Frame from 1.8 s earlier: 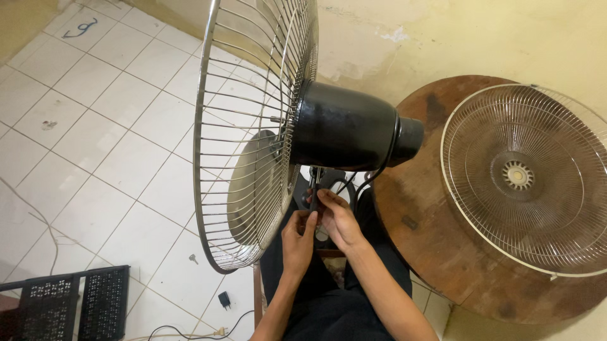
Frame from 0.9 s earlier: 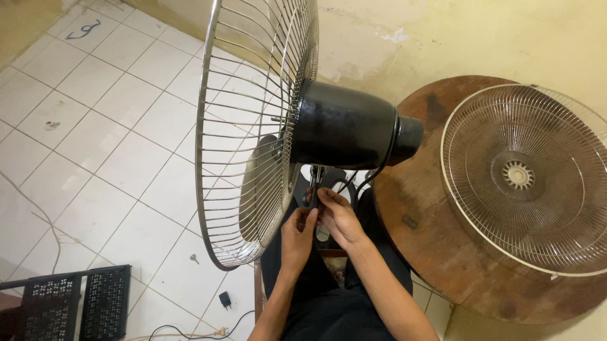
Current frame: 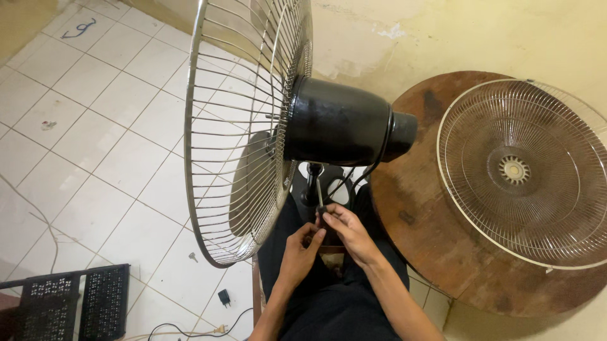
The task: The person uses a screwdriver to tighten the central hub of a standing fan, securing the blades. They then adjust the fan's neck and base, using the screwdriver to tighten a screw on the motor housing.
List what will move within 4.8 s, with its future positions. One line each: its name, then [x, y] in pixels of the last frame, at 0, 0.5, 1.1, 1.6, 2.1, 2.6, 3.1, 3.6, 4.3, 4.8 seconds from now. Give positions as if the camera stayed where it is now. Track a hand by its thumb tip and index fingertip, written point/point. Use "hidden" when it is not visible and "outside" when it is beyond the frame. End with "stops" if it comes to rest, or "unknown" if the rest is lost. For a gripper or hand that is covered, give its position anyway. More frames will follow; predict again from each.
black standing fan: [321, 121] [321, 121] [312, 112] [308, 101] [316, 106] [306, 104] [308, 103] [307, 107] stops
black-handled screwdriver: [321, 208] [415, 193] [429, 202] stops
left hand: [323, 231]/[323, 236] [386, 181]/[376, 170] [412, 133]/[398, 98] [377, 176]/[382, 135] [371, 206]/[371, 145] [346, 192]/[323, 136] [336, 196]/[316, 136] [329, 191]/[313, 136] [318, 185]/[321, 142] [343, 198]/[314, 142]
right hand: [325, 216]/[318, 216] [411, 202]/[414, 200] [425, 208]/[432, 206] [424, 208]/[434, 202] [412, 197]/[440, 183] [340, 194]/[341, 127] [338, 197]/[342, 141] [324, 197]/[342, 161] [309, 198]/[353, 173] [355, 193]/[377, 165]

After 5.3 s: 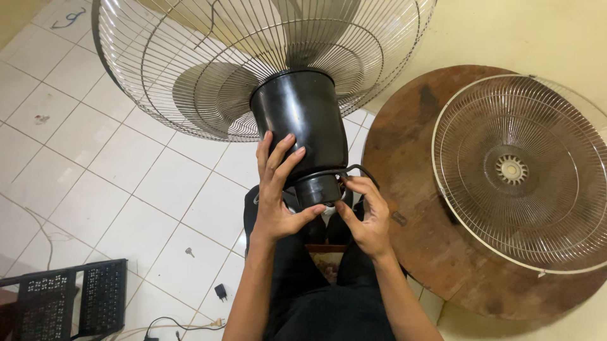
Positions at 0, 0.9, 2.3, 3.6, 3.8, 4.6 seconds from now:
black standing fan: [297, 107] [294, 110] [304, 124] [304, 124] [303, 117] [295, 121]
black-handled screwdriver: [447, 204] [447, 204] [447, 204] [372, 235] [359, 244] [361, 235]
left hand: [328, 207]/[302, 153] [328, 209]/[299, 153] [452, 191]/[452, 163] [321, 229]/[304, 217] [336, 211]/[318, 172] [298, 219]/[298, 176]
right hand: [337, 202]/[343, 181] [430, 218]/[468, 216] [453, 207]/[489, 204] [375, 249]/[371, 228] [361, 257]/[356, 233] [365, 245]/[359, 226]

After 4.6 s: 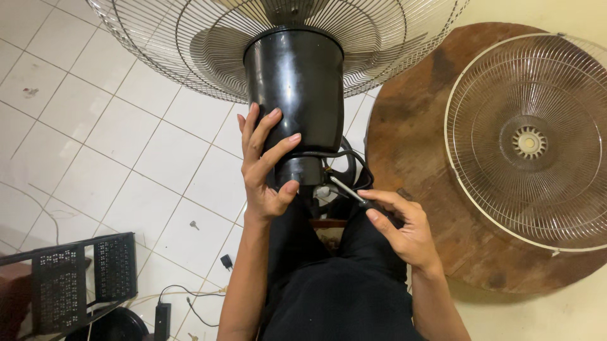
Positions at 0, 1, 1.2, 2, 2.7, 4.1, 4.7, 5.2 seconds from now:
black-handled screwdriver: [365, 203] [361, 198] [357, 205] [354, 203] [352, 206] [357, 192] [368, 193] [363, 192]
left hand: [300, 184]/[299, 139] [298, 183]/[298, 142] [295, 186]/[297, 144] [290, 183]/[295, 142] [301, 188]/[300, 143] [304, 183]/[303, 135] [312, 183]/[308, 133] [313, 183]/[308, 134]
right hand: [369, 213]/[364, 194] [360, 208]/[357, 189] [355, 215]/[353, 195] [353, 212]/[350, 194] [350, 217]/[350, 198] [358, 201]/[357, 183] [365, 202]/[366, 183] [359, 203]/[358, 183]

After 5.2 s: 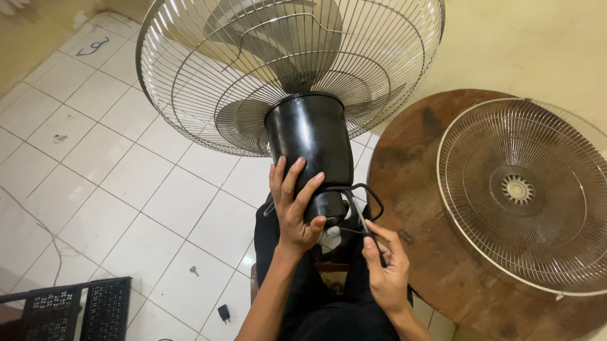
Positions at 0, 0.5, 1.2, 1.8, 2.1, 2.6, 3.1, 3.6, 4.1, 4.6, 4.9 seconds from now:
black-handled screwdriver: [367, 232] [364, 235] [357, 247] [359, 249] [359, 250] [359, 248] [359, 247] [358, 247] [358, 244] [377, 239] [371, 229]
left hand: [324, 219]/[320, 177] [327, 216]/[321, 172] [343, 218]/[330, 171] stops
right hand: [363, 242]/[362, 223] [363, 244]/[361, 226] [357, 255]/[355, 239] [359, 257]/[356, 241] [359, 256]/[355, 241] [359, 255]/[355, 239] [359, 254]/[355, 239] [360, 254]/[354, 238] [362, 252]/[354, 238] [382, 251]/[376, 234] [372, 239]/[369, 225]

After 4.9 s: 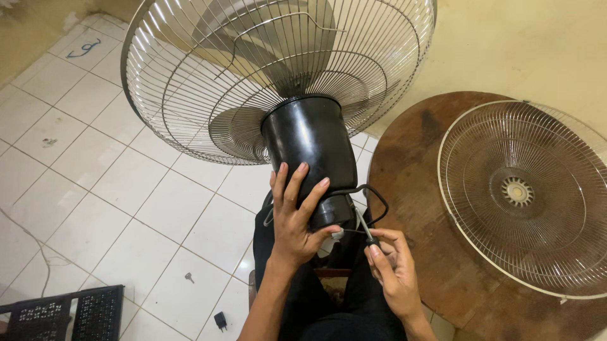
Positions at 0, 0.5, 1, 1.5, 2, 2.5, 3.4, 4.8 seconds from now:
black standing fan: [307, 133] [294, 137] [288, 134] [288, 134] [288, 134] [300, 141] [308, 141] [304, 144]
black-handled screwdriver: [371, 239] [350, 239] [353, 242] [355, 241] [356, 242] [348, 237] [362, 250] [358, 255]
left hand: [343, 229]/[327, 183] [304, 236]/[304, 189] [334, 328]/[348, 270] outside/[365, 304] [369, 331]/[363, 292] [328, 234]/[298, 192] [320, 234]/[304, 199] [306, 240]/[293, 204]
right hand: [373, 250]/[369, 235] [352, 249]/[345, 229] [356, 251]/[351, 234] [356, 250]/[350, 232] [358, 251]/[352, 233] [350, 247]/[344, 225] [360, 259]/[353, 239] [355, 264]/[351, 244]

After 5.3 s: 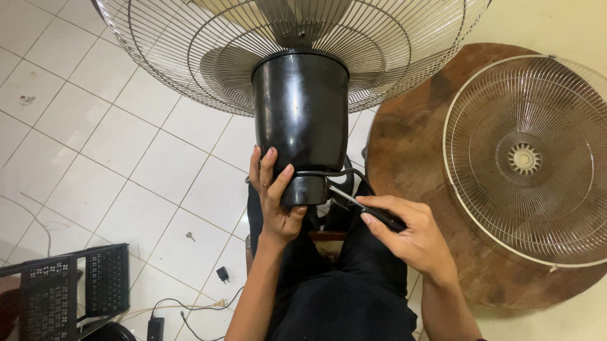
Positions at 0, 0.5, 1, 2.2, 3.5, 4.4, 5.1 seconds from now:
right hand: [364, 220]/[360, 199] [367, 211]/[356, 197] [362, 216]/[354, 196] [361, 216]/[349, 192] [361, 214]/[351, 193] [360, 218]/[352, 198] [369, 211]/[355, 185]

